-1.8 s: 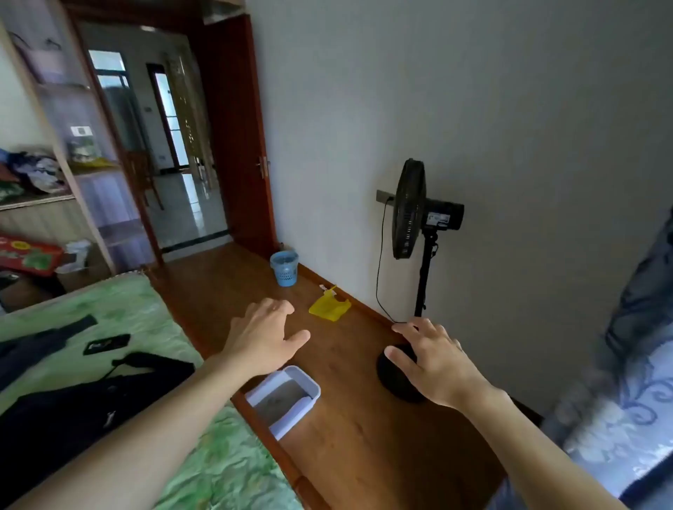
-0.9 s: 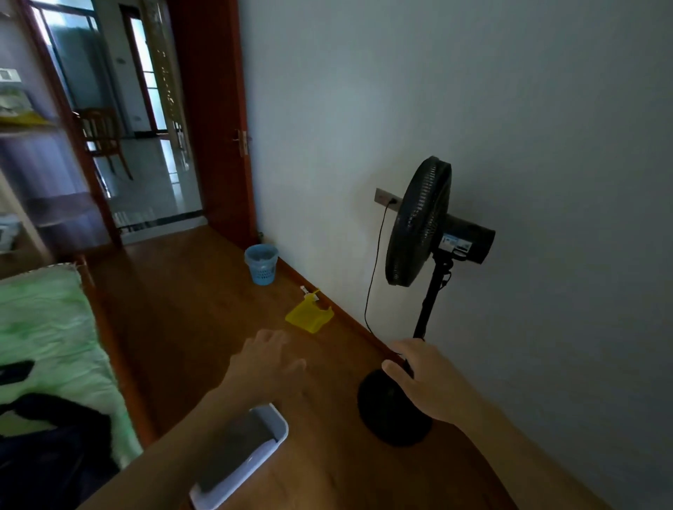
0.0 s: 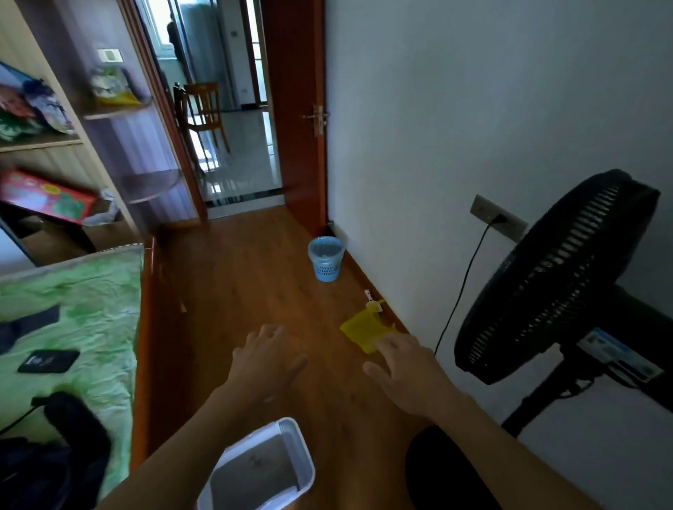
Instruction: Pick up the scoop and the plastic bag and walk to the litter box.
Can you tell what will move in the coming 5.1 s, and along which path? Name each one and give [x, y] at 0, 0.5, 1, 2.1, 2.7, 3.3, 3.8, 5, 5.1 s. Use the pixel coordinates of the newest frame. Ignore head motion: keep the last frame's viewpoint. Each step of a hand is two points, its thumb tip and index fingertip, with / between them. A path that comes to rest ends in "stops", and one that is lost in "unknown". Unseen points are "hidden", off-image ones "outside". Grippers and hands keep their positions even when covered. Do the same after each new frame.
left hand: [310, 353]/[291, 327] [274, 271]/[261, 260] [303, 216]/[290, 211] [349, 183]/[351, 183] [366, 193]/[369, 196] [365, 209]/[371, 212] [367, 235]/[373, 237] [361, 299]/[368, 301] [360, 298]/[366, 300]
right hand: [365, 359]/[371, 335] [317, 267]/[328, 262] [341, 220]/[351, 222] [377, 192]/[387, 196] [390, 216]/[401, 226] [373, 219]/[379, 231] [372, 247]/[377, 257] [363, 309]/[368, 316] [363, 308]/[367, 314]

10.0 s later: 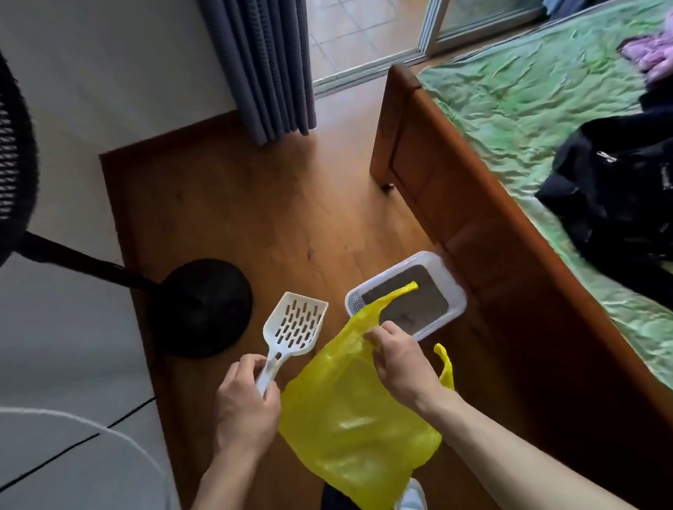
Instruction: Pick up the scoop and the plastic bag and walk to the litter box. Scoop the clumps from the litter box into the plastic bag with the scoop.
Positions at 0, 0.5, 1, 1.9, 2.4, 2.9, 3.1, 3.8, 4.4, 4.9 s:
white slotted litter scoop: [287, 334] [317, 338] [321, 320] [376, 314] [410, 315] [390, 320] [398, 319] [419, 320] [414, 324] [394, 313]
yellow plastic bag: [357, 412] [340, 382] [336, 353] [348, 354] [348, 354] [340, 349] [345, 352] [357, 348] [358, 344] [355, 340]
left hand: [268, 383]/[267, 363] [308, 373]/[306, 358] [316, 344]/[314, 335] [375, 335]/[370, 327] [373, 330]/[373, 326] [355, 339]/[343, 338] [349, 341]/[342, 344] [362, 332]/[362, 333] stops
right hand: [378, 350]/[363, 337] [353, 349]/[345, 334] [345, 331]/[335, 319] [369, 325]/[370, 331] [413, 328]/[414, 331] [400, 332]/[403, 331] [409, 332]/[409, 325] [437, 323]/[431, 318] [425, 318]/[421, 318] [409, 316]/[405, 314]

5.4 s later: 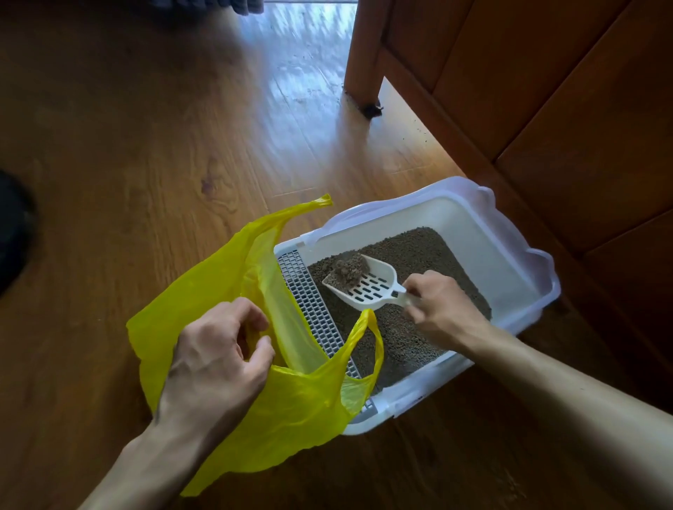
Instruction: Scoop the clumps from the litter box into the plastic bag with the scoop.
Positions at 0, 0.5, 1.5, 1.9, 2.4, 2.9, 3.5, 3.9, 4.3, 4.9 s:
white slotted litter scoop: [370, 285] [413, 267] [426, 296] [404, 301] [336, 317] [338, 314] [402, 313] [375, 307] [340, 286] [348, 274]
yellow plastic bag: [252, 347] [255, 352] [254, 356] [257, 349] [254, 355] [255, 353] [267, 340] [262, 335] [258, 331] [257, 333]
left hand: [269, 340]/[269, 331] [266, 338]/[266, 328] [253, 366]/[257, 314] [243, 371]/[249, 305] [253, 366]/[246, 296] [255, 365]/[243, 294] [247, 352]/[244, 291] [245, 346]/[244, 286] [243, 345]/[245, 285] [243, 351]/[244, 291]
right hand: [405, 298]/[405, 298] [453, 293]/[449, 283] [466, 324]/[463, 314] [453, 338]/[442, 323] [399, 349]/[393, 338] [396, 331]/[391, 328] [447, 322]/[440, 317] [409, 310]/[401, 303] [361, 293]/[358, 291] [371, 293]/[375, 288]

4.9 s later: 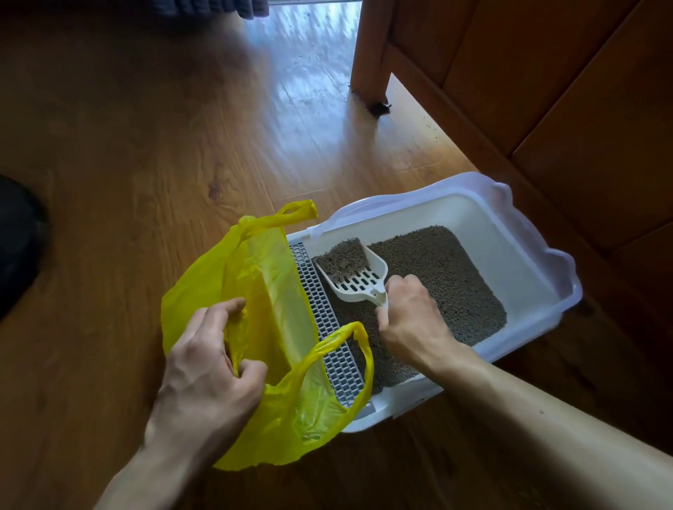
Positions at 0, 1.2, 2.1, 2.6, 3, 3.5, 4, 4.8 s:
white slotted litter scoop: [357, 278] [380, 323] [414, 290] [408, 279] [411, 262] [349, 343] [351, 324] [429, 321]
yellow plastic bag: [263, 342] [268, 351] [275, 366] [273, 363] [271, 357] [264, 367] [256, 358] [282, 348]
left hand: [250, 360]/[250, 298] [255, 377]/[254, 309] [269, 393]/[267, 322] [262, 386]/[257, 318] [252, 381]/[245, 313] [245, 377]/[231, 306] [244, 373]/[228, 304] [272, 356]/[282, 326]
right hand: [383, 297]/[386, 291] [414, 344]/[412, 333] [437, 315]/[449, 314] [430, 313]/[443, 317] [442, 309]/[454, 310] [401, 364]/[398, 343] [411, 353]/[402, 344] [479, 325]/[470, 327]

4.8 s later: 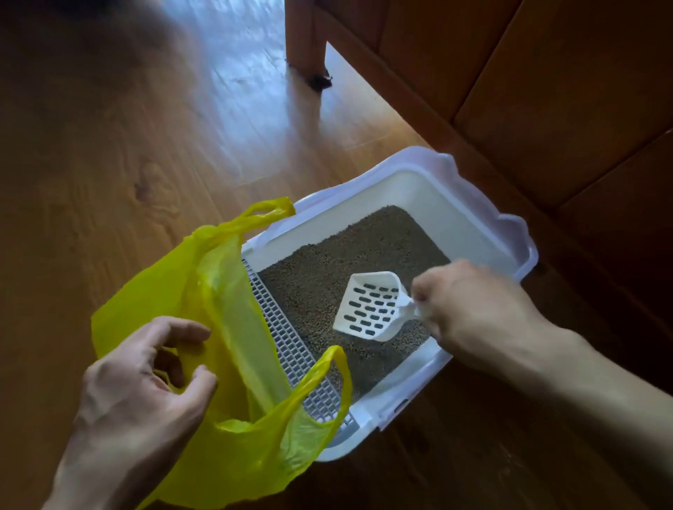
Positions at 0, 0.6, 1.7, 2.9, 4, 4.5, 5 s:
white slotted litter scoop: [382, 307] [311, 320] [356, 251] [292, 325] [323, 319] [395, 275] [350, 268]
yellow plastic bag: [221, 363] [224, 356] [221, 358] [215, 364] [216, 371] [215, 366] [197, 374]
left hand: [212, 373]/[216, 340] [220, 367]/[225, 336] [220, 364]/[226, 328] [208, 375]/[202, 314] [208, 381]/[202, 319] [210, 379]/[204, 315] [173, 382]/[159, 321]
right hand: [433, 305]/[424, 308] [348, 313]/[335, 313] [411, 277]/[400, 273] [367, 361]/[360, 344] [381, 347]/[393, 339] [446, 303]/[443, 294] [385, 290]/[408, 318]

